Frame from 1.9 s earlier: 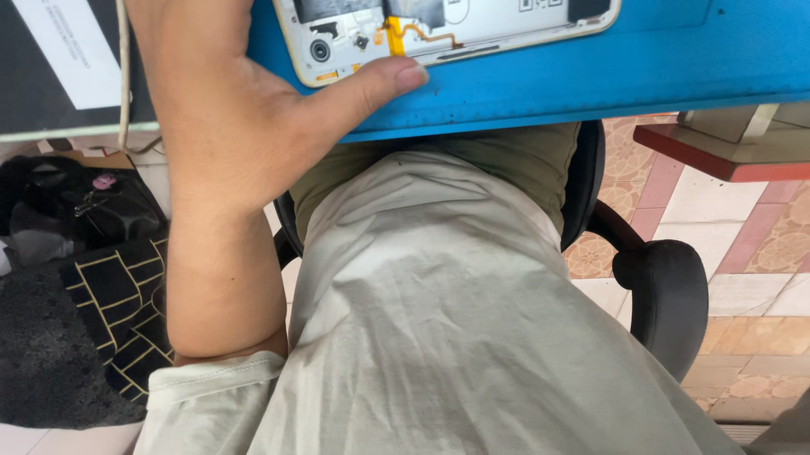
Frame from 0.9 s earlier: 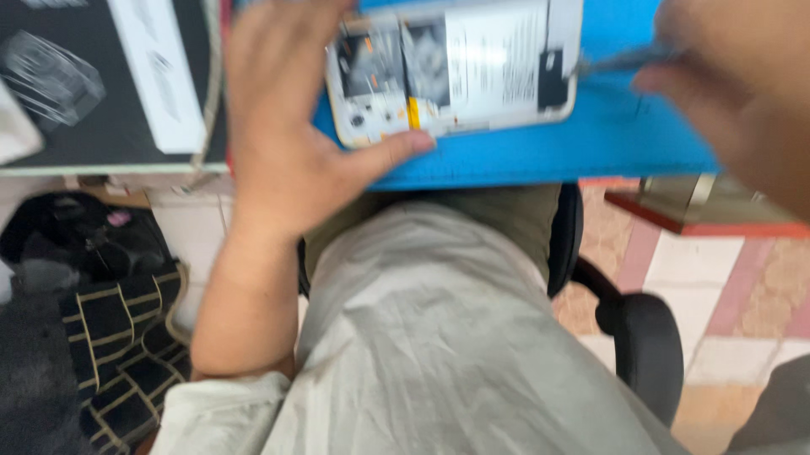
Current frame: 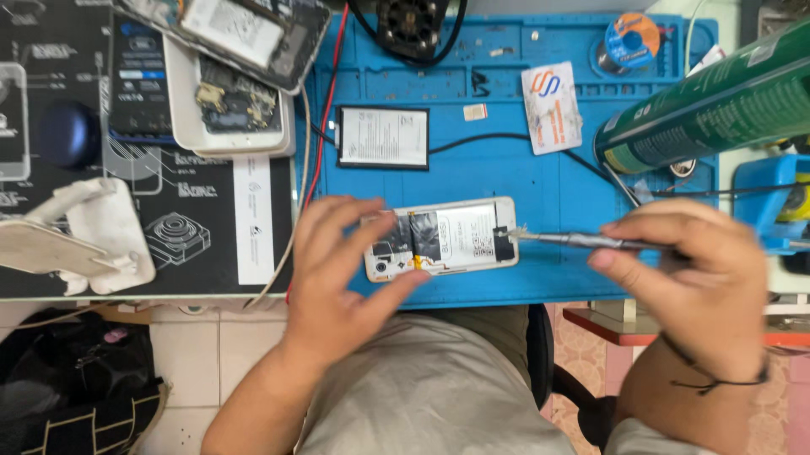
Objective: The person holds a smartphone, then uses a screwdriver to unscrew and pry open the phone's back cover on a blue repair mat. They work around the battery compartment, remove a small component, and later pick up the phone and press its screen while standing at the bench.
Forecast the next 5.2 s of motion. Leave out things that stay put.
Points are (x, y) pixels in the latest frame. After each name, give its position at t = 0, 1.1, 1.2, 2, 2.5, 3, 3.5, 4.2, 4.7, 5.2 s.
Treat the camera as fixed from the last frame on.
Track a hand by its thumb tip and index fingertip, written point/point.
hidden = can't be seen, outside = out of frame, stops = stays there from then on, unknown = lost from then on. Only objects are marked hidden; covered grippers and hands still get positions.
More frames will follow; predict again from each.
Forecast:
silver precision screwdriver: (601, 241) (538, 259) (529, 260) (525, 280) (595, 244) (544, 239) (534, 238) (539, 236) (518, 240) (537, 235)
left hand: (425, 274)/(395, 215) (446, 265)/(445, 252) (442, 271)/(440, 257) (444, 297)/(442, 286) (428, 307)/(385, 196) (417, 294)/(378, 189) (414, 294)/(379, 191) stops
right hand: (586, 258)/(610, 228) (540, 278)/(556, 252) (535, 278)/(550, 252) (535, 288)/(538, 267) (596, 265)/(614, 241) (562, 254)/(568, 247) (562, 257)/(559, 247) (545, 249)/(572, 227) (557, 255)/(583, 241) (548, 252)/(582, 238)

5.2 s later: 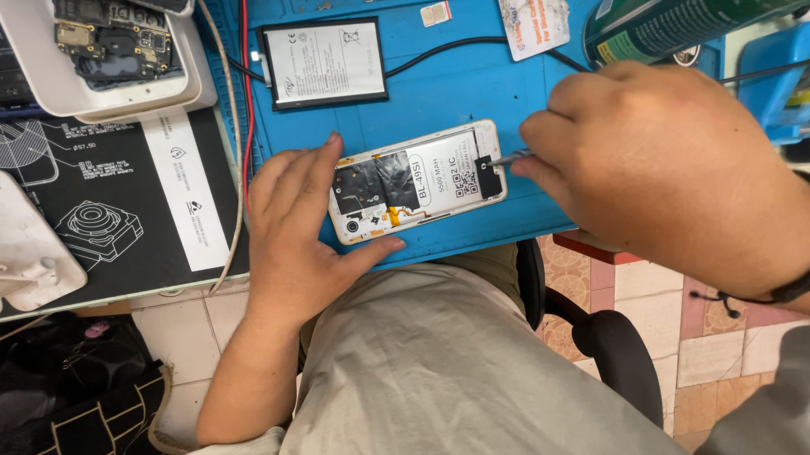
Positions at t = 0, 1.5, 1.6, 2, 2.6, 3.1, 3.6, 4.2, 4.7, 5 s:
silver precision screwdriver: (519, 158) (554, 212) (552, 215) (595, 198) (537, 193) (533, 194) (549, 190) (602, 214) (592, 225) (580, 230)
left hand: (395, 239)/(334, 137) (439, 235)/(433, 223) (441, 241)/(435, 231) (507, 280)/(489, 153) (513, 269)/(497, 144) (489, 303)/(476, 262) (492, 306)/(479, 266) (508, 245)/(507, 219) (490, 250)/(486, 232) (479, 250)/(475, 233)
right hand: (533, 175)/(570, 153) (553, 231)/(579, 191) (556, 232)/(579, 195) (609, 217)/(619, 187) (568, 217)/(568, 188) (561, 213)/(556, 170) (573, 216)/(609, 192) (621, 234)/(633, 204) (591, 246)/(618, 207) (581, 245)/(610, 210)

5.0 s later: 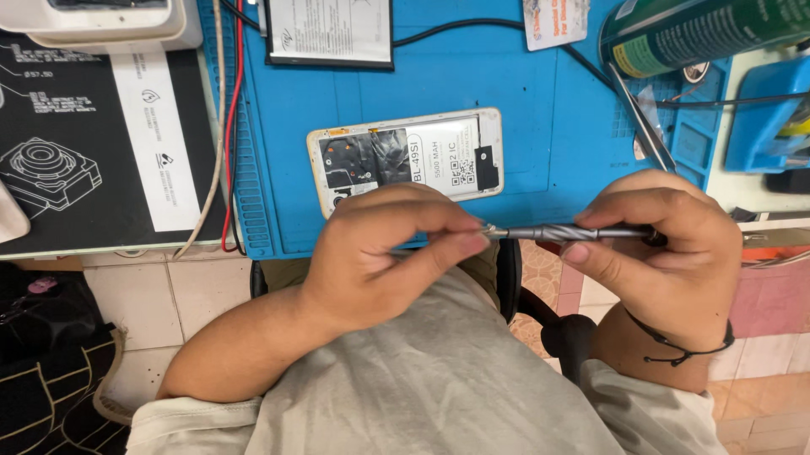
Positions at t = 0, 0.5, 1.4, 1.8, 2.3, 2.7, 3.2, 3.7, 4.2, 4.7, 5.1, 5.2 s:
silver precision screwdriver: (570, 233) (558, 224) (579, 199) (548, 194) (535, 193) (531, 192) (549, 196) (524, 196) (569, 210) (560, 211) (547, 227) (546, 229)
left hand: (469, 241)/(469, 224) (458, 234)/(452, 221) (417, 237)/(338, 95) (401, 224)/(301, 94) (406, 222)/(314, 93) (408, 215)/(316, 94) (404, 214)/(317, 96) (403, 214)/(318, 99) (459, 238)/(450, 190) (440, 225)/(433, 206) (440, 251)/(428, 236) (438, 255)/(426, 241)
right hand: (568, 248)/(602, 216) (564, 238)/(588, 210) (596, 213)/(600, 190) (572, 205)/(575, 186) (556, 219)/(563, 198) (552, 212)/(548, 166) (554, 213)/(545, 162) (544, 232)/(551, 183) (566, 228)/(593, 190) (564, 225)/(592, 193) (554, 238)/(570, 206) (555, 236)/(573, 206)

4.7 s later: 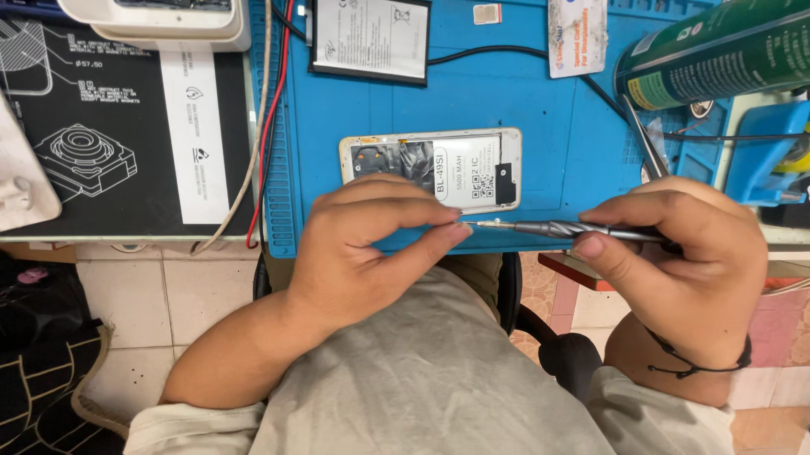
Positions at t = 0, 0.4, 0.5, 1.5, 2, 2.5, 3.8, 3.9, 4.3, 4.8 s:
silver precision screwdriver: (572, 230) (559, 244) (558, 247) hidden hidden hidden (509, 214) (508, 218) (521, 235) (509, 238)
left hand: (459, 236)/(455, 217) (457, 261)/(447, 246) (455, 264)/(445, 250) (388, 218)/(310, 104) (392, 213)/(325, 105) (399, 214)/(334, 102) (426, 241)/(416, 215) (427, 245)/(418, 223) (410, 263)/(398, 246) (407, 271)/(396, 257)
right hand: (576, 243)/(604, 214) (565, 255)/(582, 226) (566, 253)/(585, 226) (456, 220)/(471, 212) (454, 233)/(404, 211) (444, 242)/(408, 200) (524, 234)/(548, 197) (517, 239)/(544, 204) (531, 245)/(557, 211) (518, 246)/(542, 224)

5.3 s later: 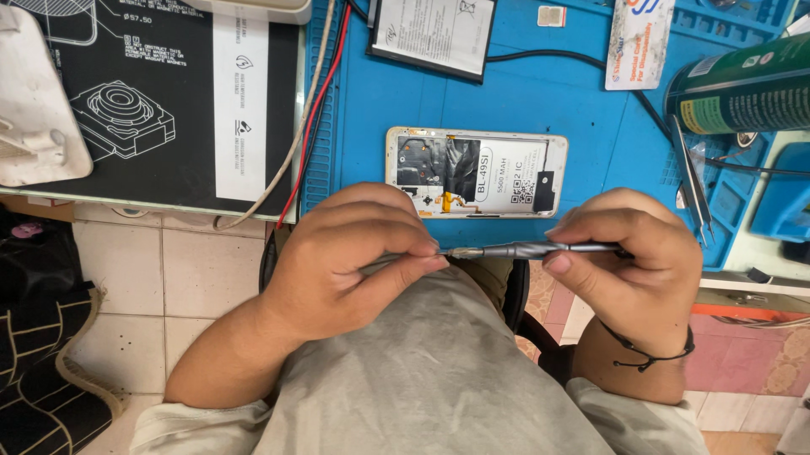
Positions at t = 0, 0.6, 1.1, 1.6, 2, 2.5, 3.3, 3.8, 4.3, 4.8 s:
silver precision screwdriver: (534, 250) (503, 168) (431, 156) (412, 157) (417, 158) (414, 156) (412, 156) (411, 155) (409, 154) (419, 159)
left hand: (437, 268)/(428, 253) (437, 239)/(373, 89) (438, 220)/(376, 87) (441, 219)/(382, 88) (440, 222)/(409, 115) (438, 221)/(414, 142) (436, 222)/(412, 128) (438, 222)/(399, 99) stops
right hand: (546, 260)/(567, 236) (537, 173)/(547, 160) (478, 168)/(473, 152) (466, 175)/(472, 158) (462, 166)/(475, 148) (465, 171)/(470, 156) (462, 178)/(463, 163) (458, 176)/(444, 136) (454, 161)/(444, 124) (467, 186)/(487, 162)

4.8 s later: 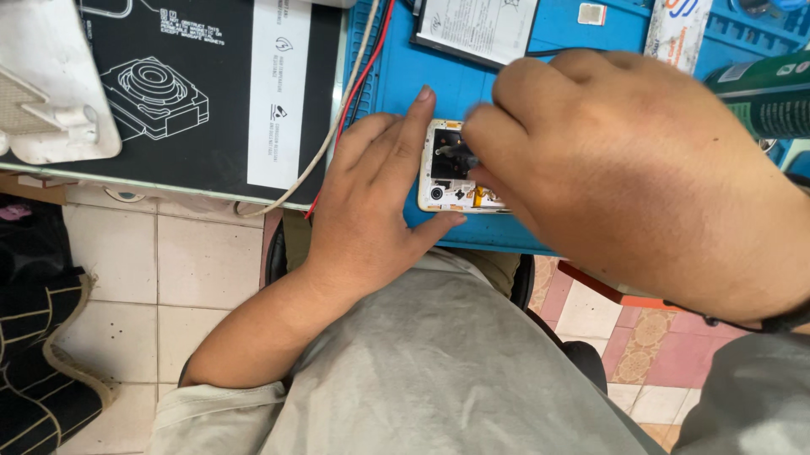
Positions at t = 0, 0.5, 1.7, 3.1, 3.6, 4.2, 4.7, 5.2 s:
white smartphone with back cover off: (466, 182) (466, 182) (674, 140) (664, 163) (671, 171) (498, 188) (641, 243) (657, 219)
silver precision screwdriver: (464, 153) (520, 96) (498, 99) stops
left hand: (457, 216)/(428, 90) (456, 219)/(423, 88) (461, 200)/(448, 127) (584, 264)/(580, 109) (578, 253)/(579, 114) (497, 229)/(490, 109) (607, 255)/(602, 238) (652, 211)/(642, 192)
right hand: (500, 182)/(526, 159) (556, 98)/(555, 79) (755, 161)/(613, 108) (712, 204)/(563, 142) (721, 215)/(571, 139) (528, 198)/(452, 200) (668, 267)/(595, 232) (734, 291)/(604, 217)

